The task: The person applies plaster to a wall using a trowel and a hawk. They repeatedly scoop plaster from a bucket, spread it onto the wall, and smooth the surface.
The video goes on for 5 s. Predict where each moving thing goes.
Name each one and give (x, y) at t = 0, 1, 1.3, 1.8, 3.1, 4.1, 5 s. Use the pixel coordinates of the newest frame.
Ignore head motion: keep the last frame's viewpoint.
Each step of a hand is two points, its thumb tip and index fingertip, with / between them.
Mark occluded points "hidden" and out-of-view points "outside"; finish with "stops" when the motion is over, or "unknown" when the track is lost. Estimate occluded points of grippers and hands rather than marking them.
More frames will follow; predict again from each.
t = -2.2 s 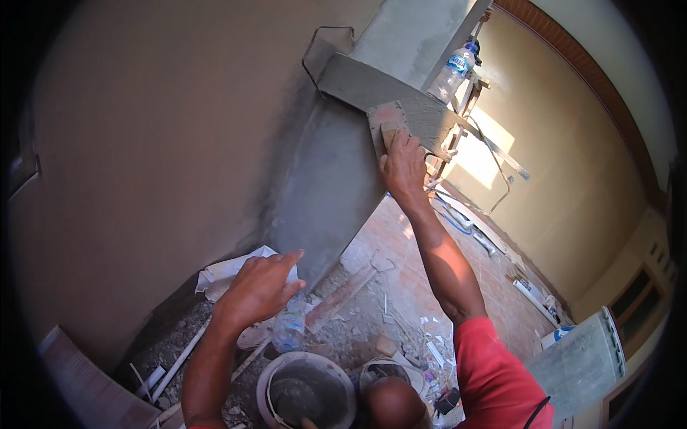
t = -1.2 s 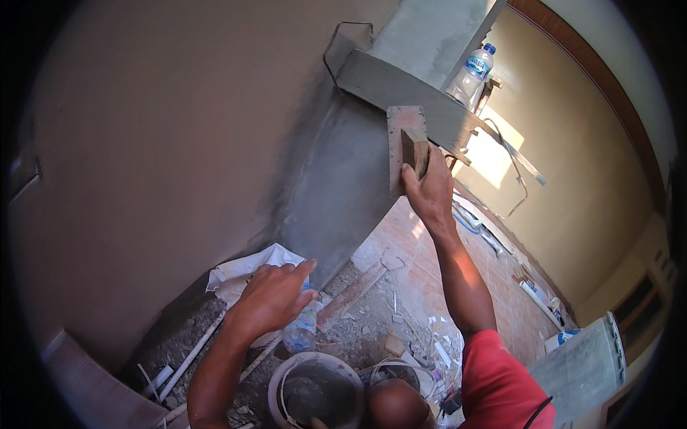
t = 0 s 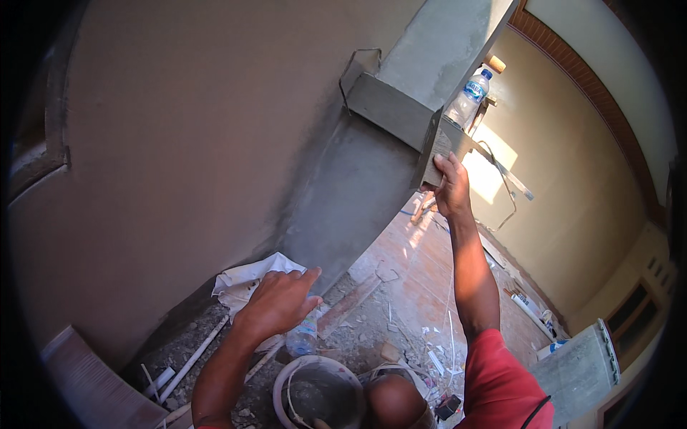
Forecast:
rectangular plastering trowel with wooden handle: (436, 152) (442, 126) (377, 134) (438, 136) (444, 152) (487, 136) (439, 97)
left hand: (318, 301)/(314, 272) (327, 313)/(323, 284) (335, 316)/(332, 288) (338, 315)/(335, 286) (332, 323)/(330, 296) (335, 324)/(335, 296) (336, 322)/(336, 295)
right hand: (435, 159)/(427, 152) (439, 137)/(453, 129) (384, 153)/(392, 140) (435, 149)/(452, 140) (441, 163)/(460, 158) (497, 140)/(485, 134) (455, 103)/(444, 97)

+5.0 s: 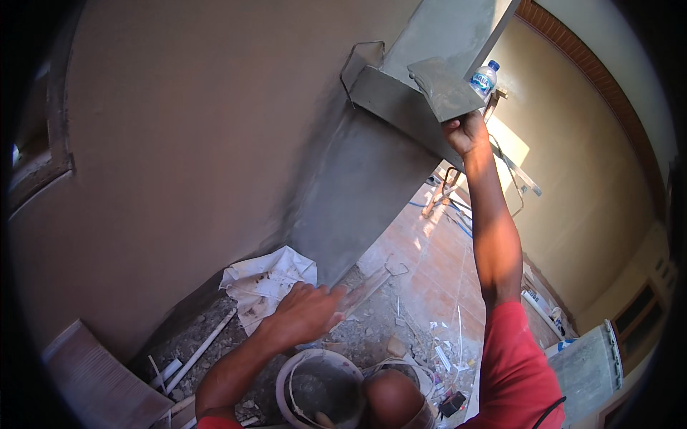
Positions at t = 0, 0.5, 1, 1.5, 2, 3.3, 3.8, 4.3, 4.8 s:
rectangular plastering trowel with wooden handle: (445, 90) (420, 240) (404, 237) (418, 140) (435, 132) (416, 124) (384, 113) (391, 111) (477, 169)
left hand: (339, 317)/(340, 290) (384, 271)/(383, 248) (406, 218)/(398, 211) (423, 138)/(408, 130) (438, 136)/(424, 125) (418, 125)/(406, 111) (389, 102)/(377, 96) (396, 101)/(388, 96) (483, 168)/(470, 154)
right hand: (461, 95)/(450, 90) (431, 255)/(405, 251) (379, 297)/(361, 297) (381, 335)/(368, 330) (388, 343)/(373, 336) (398, 347)/(385, 339) (402, 347)/(388, 338) (407, 346)/(397, 337) (406, 348)/(394, 339)

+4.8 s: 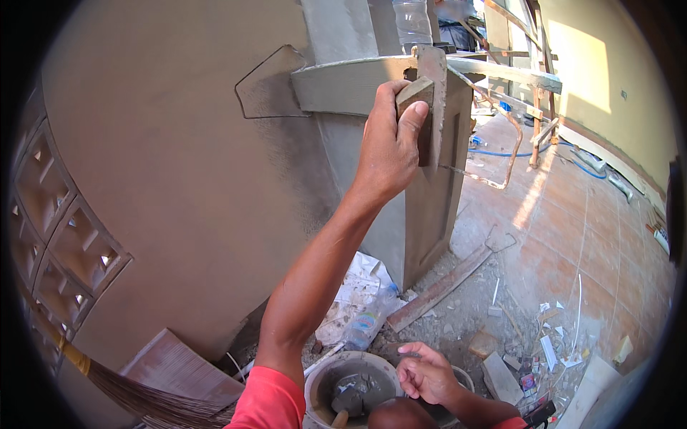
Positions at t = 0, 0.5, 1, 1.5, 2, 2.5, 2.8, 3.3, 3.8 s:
rectangular plastering trowel with wooden handle: (425, 105) (304, 99) (314, 97) (366, 117) (292, 107) (303, 101) (341, 98) (309, 100) (389, 97)
left hand: (421, 100)/(410, 90) (288, 91)/(299, 86) (310, 88)/(312, 85) (353, 101)/(359, 90) (278, 94)/(288, 89) (294, 85)/(294, 80) (337, 88)/(335, 81) (298, 85)/(298, 84) (380, 86)/(378, 79)

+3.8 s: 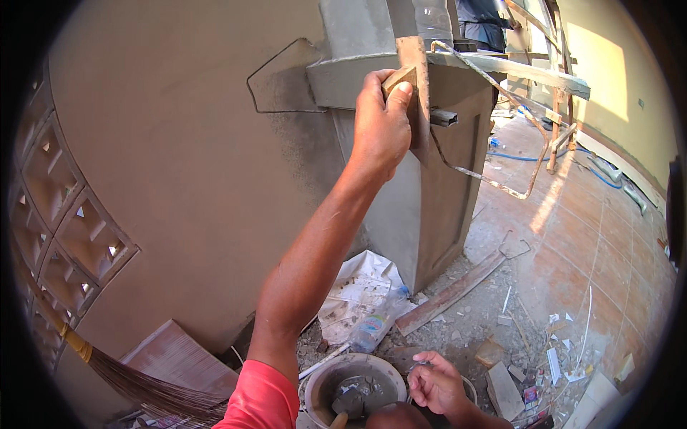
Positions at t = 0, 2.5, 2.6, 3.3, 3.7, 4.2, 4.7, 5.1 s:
rectangular plastering trowel with wooden handle: (413, 94) (346, 281) (345, 284) (318, 286) (328, 289) (343, 297) (351, 305) (354, 309)
small white bucket with handle: (444, 403) (444, 403) (445, 404) (445, 385) (448, 366) stops
left hand: (404, 82)/(402, 76) (330, 268)/(349, 264) (326, 273)/(345, 269) (303, 278)/(318, 272) (314, 280)/(328, 276) (331, 291)/(344, 286) (339, 297)/(354, 293) (344, 297)/(359, 294)
right hand: (424, 371)/(417, 358) (459, 388)/(459, 371) (462, 385)/(461, 368) (457, 374)/(452, 358) (459, 349)/(456, 337) (479, 319)/(478, 311) (472, 371)/(473, 371) (472, 368)/(469, 360)

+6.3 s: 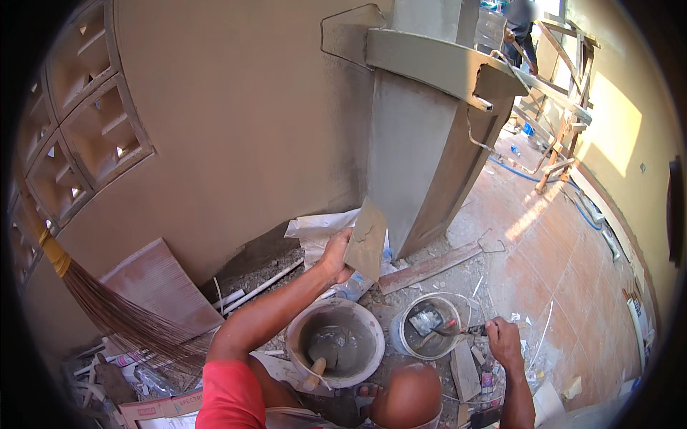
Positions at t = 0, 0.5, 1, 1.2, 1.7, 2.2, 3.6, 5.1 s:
rectangular plastering trowel with wooden handle: (366, 239) (371, 237) (370, 233) (372, 226) (381, 232) (388, 251) (385, 228) (373, 252)
putty knife with black handle: (468, 330) (460, 320) (453, 316) (417, 296) (412, 279) (425, 246) (402, 264) (438, 286)
left hand: (357, 229)/(372, 230) (358, 230)/(371, 227) (356, 220)/(371, 218) (357, 213)/(371, 207) (364, 218)/(376, 211) (375, 235)/(385, 228) (374, 228)/(376, 205) (366, 243)/(387, 245)
right hand: (489, 324)/(489, 329) (473, 354)/(461, 343) (448, 345)/(458, 321) (427, 334)/(436, 306) (415, 317)/(426, 289) (423, 286)/(438, 257) (403, 304)/(416, 279) (464, 296)/(452, 294)

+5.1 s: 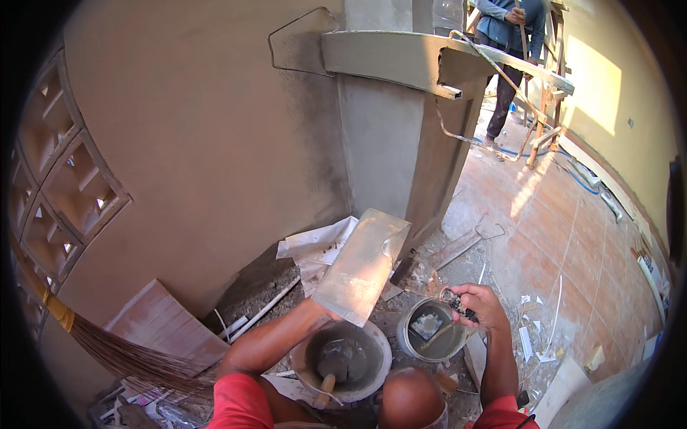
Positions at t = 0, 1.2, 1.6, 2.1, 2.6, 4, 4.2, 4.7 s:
rectangular plastering trowel with wooden handle: (362, 266) (336, 79) (355, 74) (328, 70) (333, 67) (442, 85) (410, 93) (373, 68)
putty knife with black handle: (435, 290) (420, 294) (421, 296) (420, 297) (425, 299) (425, 301) (430, 302) (437, 303)
left hand: (353, 258)/(375, 257) (334, 76)/(326, 64) (352, 77)/(344, 62) (323, 70)/(318, 58) (327, 62)/(322, 55) (425, 94)/(420, 72) (397, 86)/(395, 69) (368, 64)/(364, 52)
right hand: (464, 296)/(452, 294) (440, 299)/(431, 296) (442, 302)/(432, 297) (440, 304)/(430, 298) (446, 305)/(435, 299) (446, 308)/(436, 303) (448, 309)/(439, 304) (456, 312)/(448, 307)

